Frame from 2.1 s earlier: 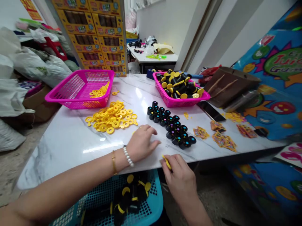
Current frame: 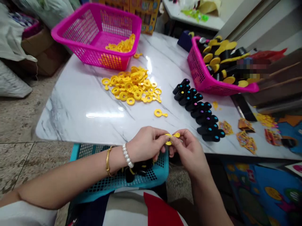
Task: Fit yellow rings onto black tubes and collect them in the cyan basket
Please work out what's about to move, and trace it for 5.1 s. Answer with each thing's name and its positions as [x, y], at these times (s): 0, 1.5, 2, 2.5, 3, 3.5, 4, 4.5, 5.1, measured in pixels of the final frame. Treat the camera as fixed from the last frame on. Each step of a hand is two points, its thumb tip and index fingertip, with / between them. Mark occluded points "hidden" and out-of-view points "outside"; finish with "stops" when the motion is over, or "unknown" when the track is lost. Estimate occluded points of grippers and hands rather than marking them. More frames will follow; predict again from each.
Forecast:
yellow ring with tab: [170, 139] [149, 171] [154, 167] [154, 167] [154, 167] hidden hidden hidden hidden
yellow ring with tab: [159, 113] [159, 113] [159, 113] [159, 113] [161, 113] [190, 154] [204, 152] [193, 146] [178, 135]
black tube with blue dot: hidden hidden hidden [211, 137] [197, 137] [207, 138] [199, 136] [178, 135] [172, 136]
black tube with blue dot: hidden hidden hidden [205, 130] [197, 128] stops
black tube with blue dot: hidden hidden hidden [220, 134] [208, 135] stops
right hand: [170, 137]/[175, 138] [145, 175]/[154, 173] [154, 174]/[153, 160] [208, 142]/[222, 127] [191, 139]/[210, 126] [186, 159]/[182, 151] [204, 154]/[199, 149] [196, 148]/[195, 140] [180, 134]/[182, 133]

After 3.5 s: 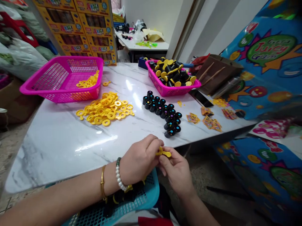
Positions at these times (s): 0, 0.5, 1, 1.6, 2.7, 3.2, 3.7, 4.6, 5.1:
yellow ring with tab: [161, 151] [179, 145] [166, 144] [152, 139] [152, 139] [153, 141] [154, 144] hidden hidden
black tube with blue dot: [168, 133] [170, 133] [152, 138] [146, 140] [147, 141] [147, 142] [149, 146] hidden hidden
left hand: [159, 154]/[163, 146] [175, 140]/[166, 128] [152, 144]/[151, 138] [154, 141]/[151, 142] [154, 144]/[154, 139] [152, 146]/[153, 144] [154, 147]/[153, 143] [118, 138]/[114, 129] [142, 155]/[143, 155]
right hand: [160, 157]/[158, 151] [179, 147]/[176, 144] [168, 145]/[168, 137] [152, 137]/[155, 136] [152, 138]/[157, 138] [159, 136]/[155, 132] [151, 141]/[153, 141] [134, 182]/[129, 165] [156, 153]/[153, 142]

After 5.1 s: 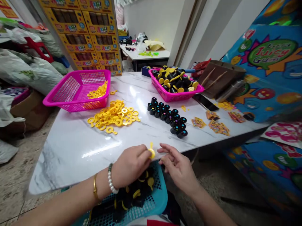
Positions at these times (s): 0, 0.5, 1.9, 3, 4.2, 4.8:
yellow ring with tab: [151, 153] [179, 154] [150, 145] [149, 147] [150, 148] [145, 190]
black tube with blue dot: [175, 130] [174, 129] hidden [146, 148] hidden hidden
left hand: [149, 160]/[150, 159] [179, 135]/[171, 127] [148, 144]/[152, 152] [156, 151]/[153, 151] [153, 157]/[152, 153] [115, 136]/[114, 134]
right hand: [162, 157]/[159, 147] [179, 151]/[179, 149] [148, 140]/[152, 144] [149, 144]/[155, 148] [150, 150]/[151, 149] [143, 194]/[144, 177]

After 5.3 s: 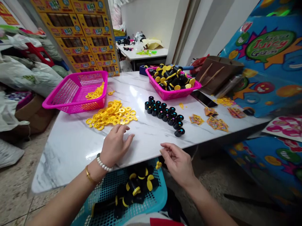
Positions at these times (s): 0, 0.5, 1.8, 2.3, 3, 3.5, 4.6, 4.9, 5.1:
yellow ring with tab: [159, 165] [148, 195] [164, 151] [137, 147] [137, 147] [135, 147] [139, 148] stops
black tube with blue dot: [180, 132] [180, 132] [138, 145] [138, 148] [138, 148] [136, 147] [140, 151] stops
left hand: [134, 135]/[132, 132] [145, 150]/[145, 143] [143, 150]/[142, 144] [144, 150]/[142, 147] [143, 151]/[140, 150] [143, 147]/[142, 149] [145, 152]/[143, 148] stops
right hand: [160, 150]/[160, 145] [153, 193]/[151, 196] [166, 150]/[159, 147] [136, 143]/[138, 137] [137, 140]/[143, 142] [138, 141]/[144, 143] [135, 147]/[140, 144] [146, 140]/[142, 143] [148, 145]/[143, 143]

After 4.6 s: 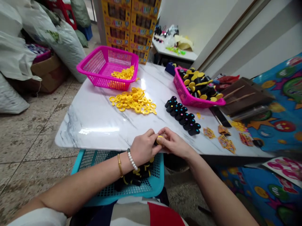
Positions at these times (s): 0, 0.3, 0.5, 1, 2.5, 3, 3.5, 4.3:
yellow ring with tab: hidden hidden hidden hidden hidden [180, 133] [207, 135] [171, 135]
black tube with blue dot: hidden hidden hidden hidden [193, 125] [193, 125] [192, 126] [162, 133]
left hand: [162, 144]/[160, 141] [165, 145]/[160, 140] [163, 144]/[160, 140] [162, 146]/[158, 142] [141, 114]/[139, 113] [176, 140]/[185, 137] [189, 139]/[188, 132] [161, 138]/[163, 129]
right hand: [157, 137]/[159, 136] [169, 134]/[160, 135] [170, 140]/[161, 136] [158, 139]/[157, 140] [160, 167]/[154, 161] [180, 135]/[173, 135] [203, 133]/[204, 134] [173, 133]/[169, 130]

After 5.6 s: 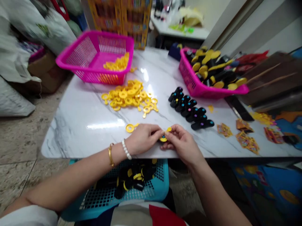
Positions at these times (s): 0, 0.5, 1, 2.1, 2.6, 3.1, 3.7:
black tube with blue dot: [160, 136] [155, 143] hidden hidden hidden hidden hidden
yellow ring with tab: [131, 128] [131, 128] [131, 128] [203, 142] [188, 142] [177, 138] [169, 139]
black tube with purple dot: hidden hidden hidden [201, 128] [168, 135] [165, 138] [163, 139]
left hand: [165, 133]/[163, 140] [169, 149]/[161, 144] [165, 141]/[162, 134] [199, 139]/[195, 126] [169, 140]/[169, 133] [167, 144]/[168, 136] [167, 143]/[165, 139]
right hand: [165, 133]/[169, 134] [161, 137]/[166, 137] [159, 134]/[162, 135] [205, 135]/[202, 130] [192, 142]/[188, 132] [180, 137]/[181, 122] [169, 136]/[168, 134]

